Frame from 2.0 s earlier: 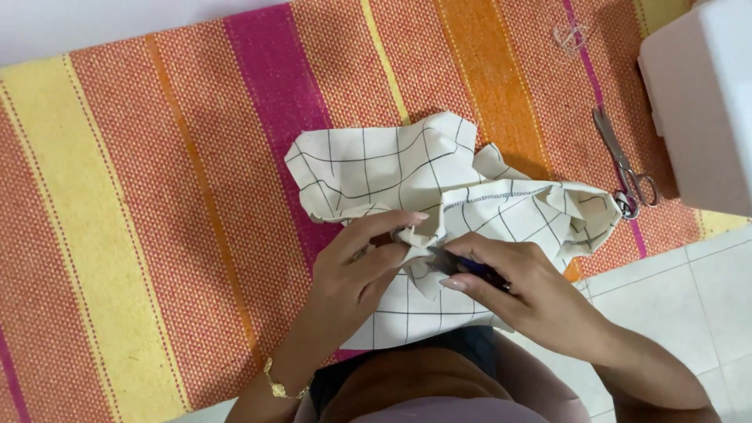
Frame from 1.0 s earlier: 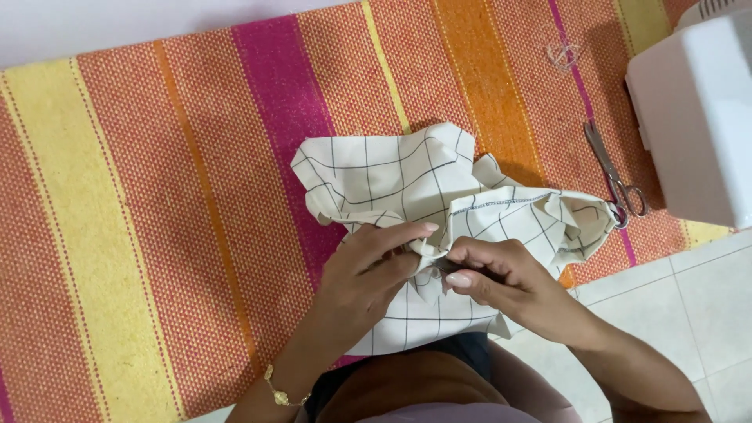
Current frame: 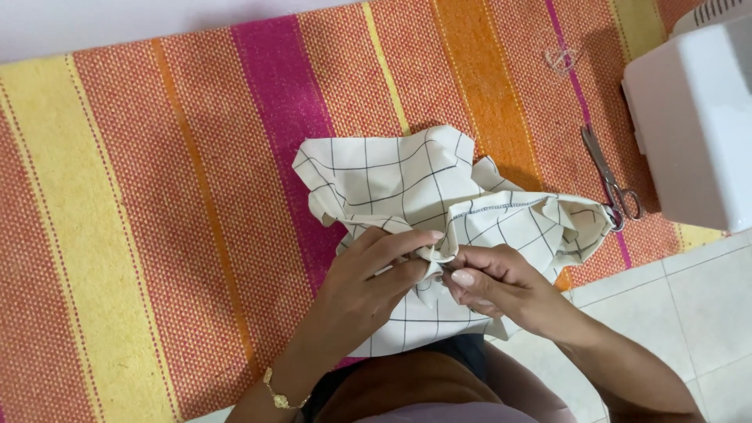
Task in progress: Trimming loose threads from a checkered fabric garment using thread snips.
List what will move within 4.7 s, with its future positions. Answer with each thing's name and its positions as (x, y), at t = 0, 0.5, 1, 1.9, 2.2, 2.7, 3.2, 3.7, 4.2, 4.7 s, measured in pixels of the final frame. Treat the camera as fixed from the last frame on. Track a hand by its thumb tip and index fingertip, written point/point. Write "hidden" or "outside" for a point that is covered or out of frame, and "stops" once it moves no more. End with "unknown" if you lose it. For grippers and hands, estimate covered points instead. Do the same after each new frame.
white checkered garment: (432, 226) (436, 230) (443, 229) (458, 226) (453, 233) (455, 237) (457, 237) (463, 237) (481, 250) (402, 221)
dark blue thread snips: (461, 271) (500, 249) (510, 249) (513, 287) (514, 269) (529, 255) (531, 232) (582, 261) (690, 251) (685, 274)
left hand: (419, 262)/(420, 273) (435, 281)/(424, 278) (472, 295)/(429, 266) (446, 271)/(430, 279) (439, 275)/(414, 279) (436, 275)/(395, 269) (434, 274)/(396, 255) (420, 254)/(426, 259) (339, 291)/(316, 270) (104, 201)/(128, 236)
right hand: (456, 277)/(456, 300) (451, 252)/(450, 242) (455, 247)/(456, 242) (459, 275)/(465, 260) (470, 242)/(472, 241) (470, 247)/(473, 240) (477, 211)/(482, 205) (591, 206)/(587, 221) (724, 214)/(700, 224) (689, 231)/(675, 244)

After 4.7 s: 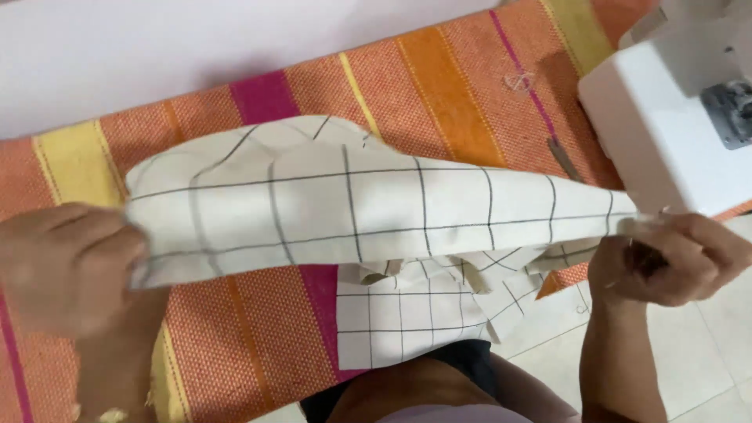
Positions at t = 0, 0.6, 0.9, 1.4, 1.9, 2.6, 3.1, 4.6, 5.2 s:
white checkered garment: (382, 229) (362, 218) (362, 218) (362, 218) (370, 216) (358, 204) (351, 199) (351, 197) (360, 200)
dark blue thread snips: (646, 256) (504, 228) (441, 187) (488, 154) (554, 168) (407, 184) (413, 184) (410, 180) (420, 173)
left hand: (123, 231)/(143, 261) (333, 282)/(356, 261) (352, 289)/(367, 270) (376, 291)/(388, 268) (358, 229)/(361, 248) (368, 209)/(369, 214) (351, 206)/(364, 232) stops
right hand: (644, 217)/(632, 230) (491, 223)/(491, 203) (439, 199)/(449, 185) (490, 159)/(478, 151) (545, 164)/(564, 159) (416, 171)/(391, 177) (412, 176)/(397, 187) (404, 175)/(389, 189) (412, 176)/(399, 189)

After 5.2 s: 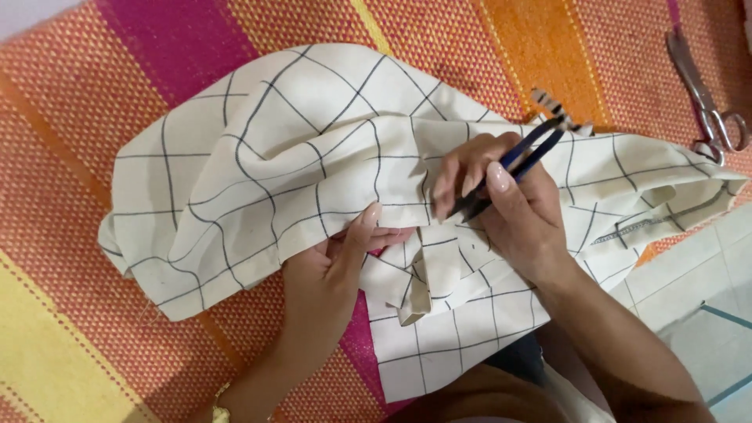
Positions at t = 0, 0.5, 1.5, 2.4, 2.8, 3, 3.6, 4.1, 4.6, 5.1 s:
dark blue thread snips: (505, 169) (457, 260) (480, 196) (482, 207) (484, 206) (480, 204) (483, 199) (474, 209) (479, 201) (476, 201)
left hand: (372, 222)/(397, 235) (372, 221)/(386, 258) (388, 228)/(397, 259) (384, 223)/(397, 262) (385, 226)/(392, 251) (389, 228)/(399, 266) (390, 225)/(389, 279) (390, 227)/(381, 289) (390, 231)/(395, 268) (392, 234)/(403, 245)
right hand: (492, 177)/(465, 195) (433, 241)/(430, 222) (481, 169)/(442, 204) (476, 181)/(436, 217) (478, 179)/(435, 212) (475, 173)/(432, 215) (482, 174)/(440, 204) (463, 179)/(426, 223) (470, 176)/(432, 205) (465, 173)/(431, 205)

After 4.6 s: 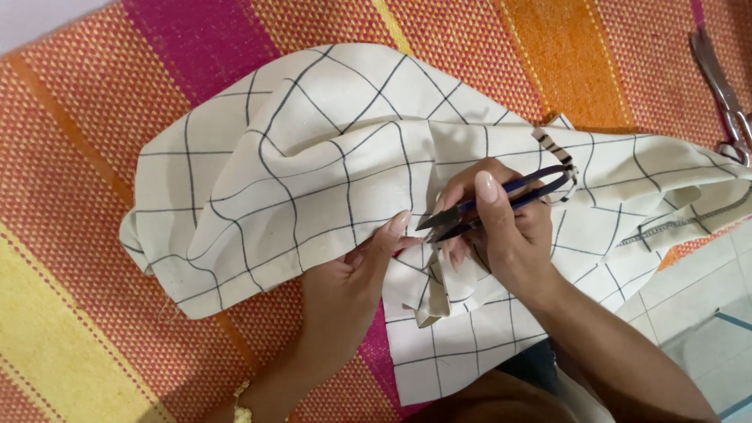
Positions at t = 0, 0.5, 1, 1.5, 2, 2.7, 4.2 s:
left hand: (401, 233)/(406, 271) (404, 237)/(414, 248) (402, 238)/(412, 233) (406, 238)/(412, 243) (405, 234)/(413, 262) (406, 237)/(412, 235) (406, 242)/(414, 257)
right hand: (485, 178)/(445, 207) (480, 175)/(444, 207) (476, 174)/(444, 209) (473, 169)/(455, 200) (464, 177)/(451, 210) (473, 178)/(455, 201) (481, 186)/(455, 210)

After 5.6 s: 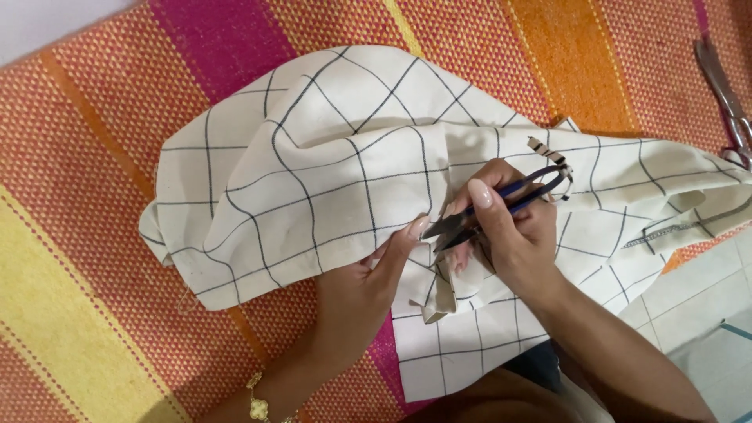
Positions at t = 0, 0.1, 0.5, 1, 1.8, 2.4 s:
white checkered garment: (416, 202) (416, 201) (417, 203) (434, 211) (535, 375) (535, 375)
dark blue thread snips: (493, 207) (494, 206) (489, 206) (527, 199) hidden hidden
left hand: (413, 238)/(417, 238) (412, 239)/(416, 239) (414, 241)/(418, 248) (412, 229)/(398, 272) outside/(518, 373) outside/(231, 298)
right hand: (476, 187)/(459, 209) (476, 184)/(459, 209) (472, 187)/(458, 208) (492, 182)/(545, 228) outside/(517, 302) (694, 136)/(581, 85)

